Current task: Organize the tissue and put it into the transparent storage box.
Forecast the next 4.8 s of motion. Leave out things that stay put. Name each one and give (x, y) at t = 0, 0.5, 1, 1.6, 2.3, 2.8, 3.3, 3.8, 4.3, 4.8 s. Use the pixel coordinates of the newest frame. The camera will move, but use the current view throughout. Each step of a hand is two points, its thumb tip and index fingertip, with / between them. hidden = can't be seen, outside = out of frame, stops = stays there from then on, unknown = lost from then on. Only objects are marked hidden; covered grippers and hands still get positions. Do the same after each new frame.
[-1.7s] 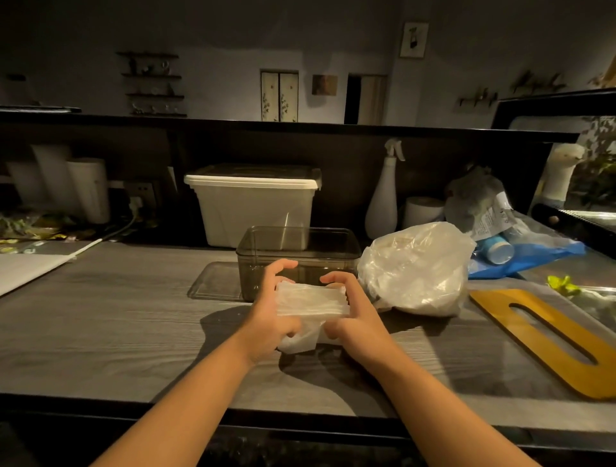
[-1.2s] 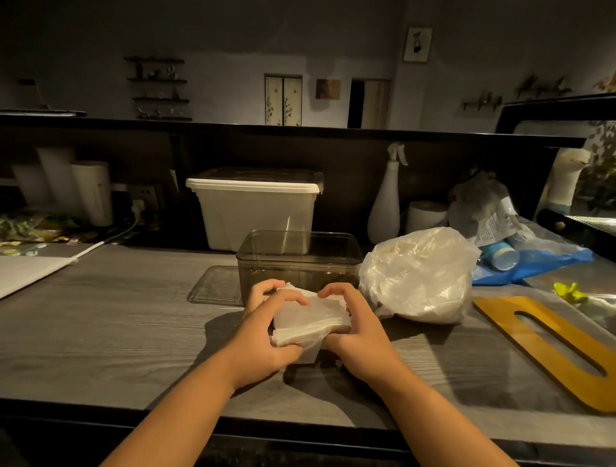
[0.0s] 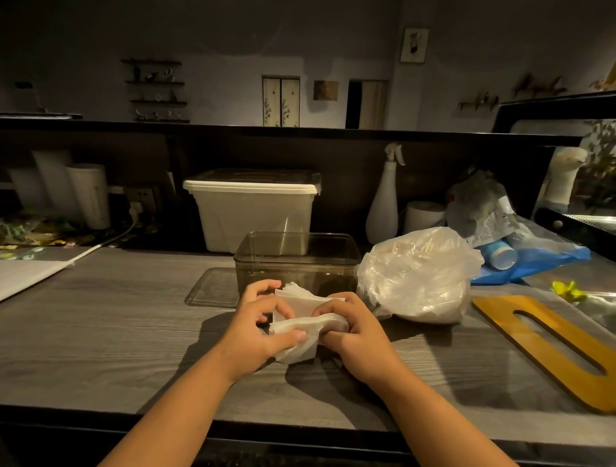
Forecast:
left hand: (306, 335)/(298, 322) (323, 352)/(316, 289) (288, 320)/(285, 284) (288, 336)/(294, 306) (299, 330)/(296, 282) (296, 337)/(297, 277) (297, 327)/(298, 302) (301, 334)/(299, 284) (292, 332)/(290, 275) (292, 335)/(297, 280)
right hand: (312, 334)/(308, 322) (312, 319)/(313, 311) (320, 335)/(319, 300) (324, 347)/(318, 294) (330, 312)/(327, 284) (318, 337)/(319, 284) (321, 331)/(318, 300) (326, 331)/(320, 290) (330, 334)/(321, 277) (330, 326)/(330, 281)

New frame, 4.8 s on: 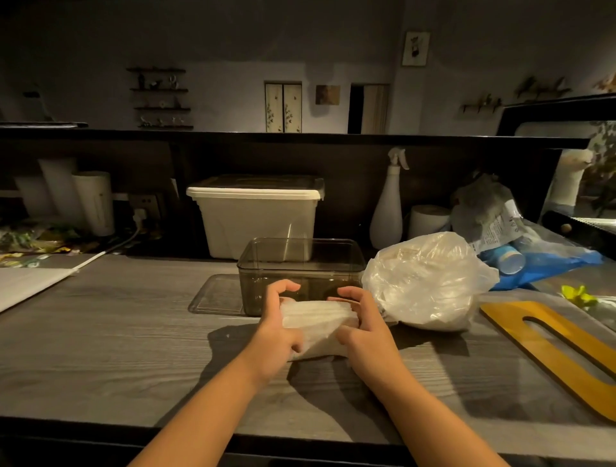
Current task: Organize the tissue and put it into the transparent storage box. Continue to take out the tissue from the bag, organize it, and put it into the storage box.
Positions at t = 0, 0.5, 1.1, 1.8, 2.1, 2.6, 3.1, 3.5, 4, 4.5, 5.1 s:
neat stack of white tissues: (318, 327) (318, 327) (291, 240) (272, 247) (271, 268) (276, 294) (271, 295) (268, 297) (267, 289) stops
left hand: (297, 344)/(301, 288) (294, 335)/(288, 307) (266, 247)/(253, 224) (255, 255)/(258, 235) (263, 280)/(273, 257) (259, 292)/(258, 282) (261, 290)/(271, 278) (255, 287)/(267, 279) (286, 274)/(282, 251) (394, 278)/(394, 260) (412, 294)/(417, 266)
right hand: (335, 335)/(334, 288) (341, 330)/(342, 299) (310, 236)/(311, 221) (278, 239)/(280, 238) (277, 260)/(280, 262) (272, 272)/(284, 271) (279, 272)/(285, 275) (271, 266)/(279, 274) (310, 238)/(311, 241) (406, 265)/(406, 267) (432, 269)/(423, 239)

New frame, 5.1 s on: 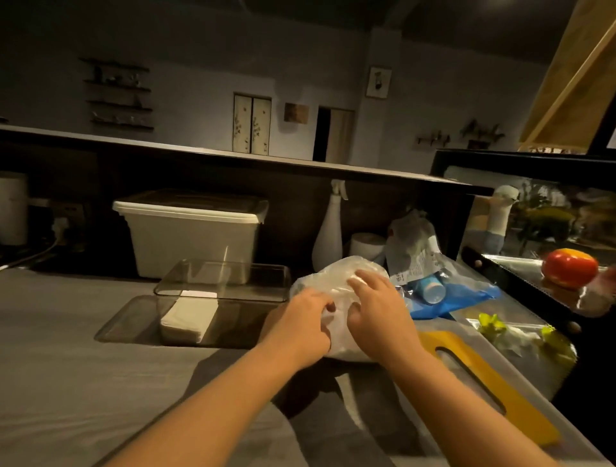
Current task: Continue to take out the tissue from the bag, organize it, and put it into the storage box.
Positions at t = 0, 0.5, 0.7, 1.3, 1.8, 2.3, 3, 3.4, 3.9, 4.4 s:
translucent plastic bag of tissues: (344, 308) (335, 299) (335, 306) (343, 309) (344, 311) (344, 309) (344, 310) (346, 309) stops
left hand: (330, 327)/(338, 298) (330, 319)/(332, 256) (318, 315)/(325, 264) (314, 306)/(334, 274) (316, 308)/(333, 279) (318, 307)/(333, 279) (317, 308)/(331, 274) (318, 309)/(331, 261) (323, 306)/(329, 264) (318, 304)/(331, 269)
right hand: (352, 302)/(347, 271) (327, 302)/(316, 278) (331, 302)/(326, 275) (349, 295)/(340, 286) (335, 305)/(337, 286) (345, 282)/(342, 285) (329, 294)/(332, 297) (327, 278)/(334, 268) (360, 300)/(345, 294) (322, 268)/(330, 271)

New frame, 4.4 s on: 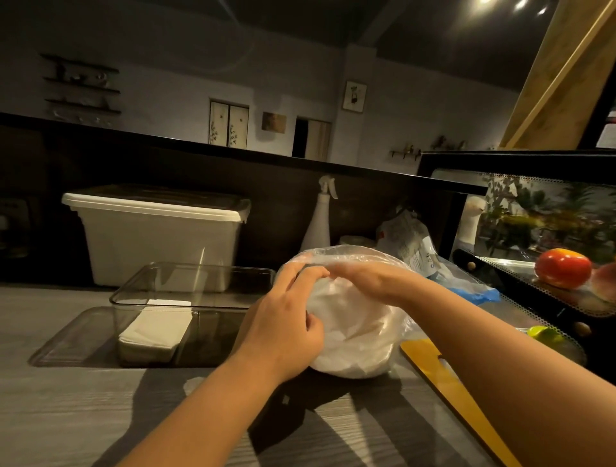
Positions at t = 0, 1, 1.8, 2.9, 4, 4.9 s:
small bunch of white folded tissues: hidden hidden (337, 293) (272, 320) (280, 327) (274, 319)
left hand: (315, 311)/(330, 269) (315, 310)/(326, 267) (301, 298)/(315, 262) (262, 262)/(269, 261) (244, 254)/(292, 282) (216, 239)/(246, 240)
right hand: (317, 269)/(324, 274) (323, 308)/(335, 271) (332, 309)/(319, 286) (279, 329)/(285, 275) (283, 329)/(296, 268) (299, 336)/(297, 273)

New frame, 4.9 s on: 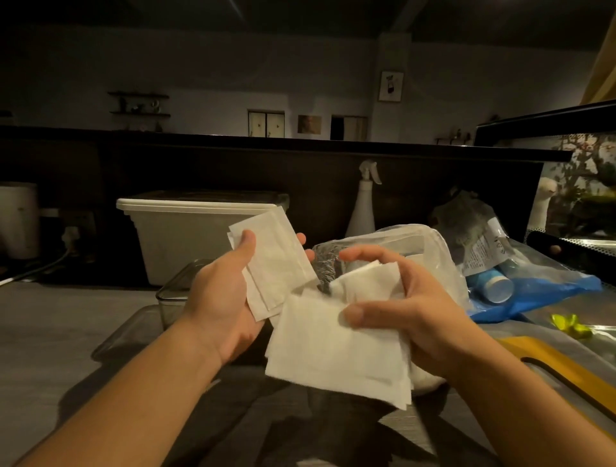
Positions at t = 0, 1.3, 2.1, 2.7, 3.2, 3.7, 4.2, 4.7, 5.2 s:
translucent plastic bag of tissues: (409, 284) (409, 284) (407, 314) (413, 315) (409, 312) (407, 318) (412, 317) stops
small bunch of white folded tissues: (318, 313) (328, 307) (307, 301) (313, 305) (312, 303) (312, 303) (308, 302) stops
left hand: (252, 228)/(284, 228) (314, 276)/(326, 263) (308, 283)/(310, 260) (316, 283)/(315, 264) (313, 280)/(312, 261) stops
right hand: (348, 331)/(341, 259) (351, 276)/(352, 268) (365, 322)/(365, 280) (383, 304)/(390, 275) (396, 276)/(397, 260) (373, 310)/(377, 285) (383, 333)/(357, 293) (383, 345)/(352, 309) (381, 337)/(369, 313)

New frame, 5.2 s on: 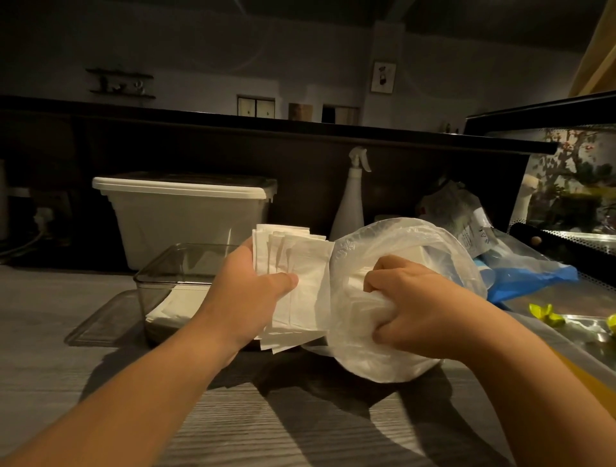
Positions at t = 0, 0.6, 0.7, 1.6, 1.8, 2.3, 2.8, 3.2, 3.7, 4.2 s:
small bunch of white folded tissues: (292, 286) (275, 271) (275, 277) (278, 276) (277, 273) (297, 299) (273, 283) (281, 292) (272, 277) (287, 291)
fanned bunch of white folded tissues: (371, 308) (370, 271) (354, 276) (353, 280) (357, 279) (356, 283) (341, 280) (344, 281) (341, 280) (333, 281)
left hand: (297, 266)/(296, 243) (286, 259)/(288, 232) (293, 266)/(302, 240) (290, 261)/(300, 240) (290, 257)/(298, 233) (327, 332)/(319, 245) (305, 290)/(311, 242) (324, 286)/(323, 262) (298, 276)/(285, 234) (314, 269)/(315, 260)
right hand: (366, 322)/(355, 297) (370, 267)/(352, 227) (347, 262)/(339, 236) (357, 253)/(354, 235) (365, 246)/(361, 231) (358, 246)/(363, 236) (345, 248)/(349, 230) (344, 248)/(347, 239) (355, 246)/(356, 234) (334, 257)/(343, 243)

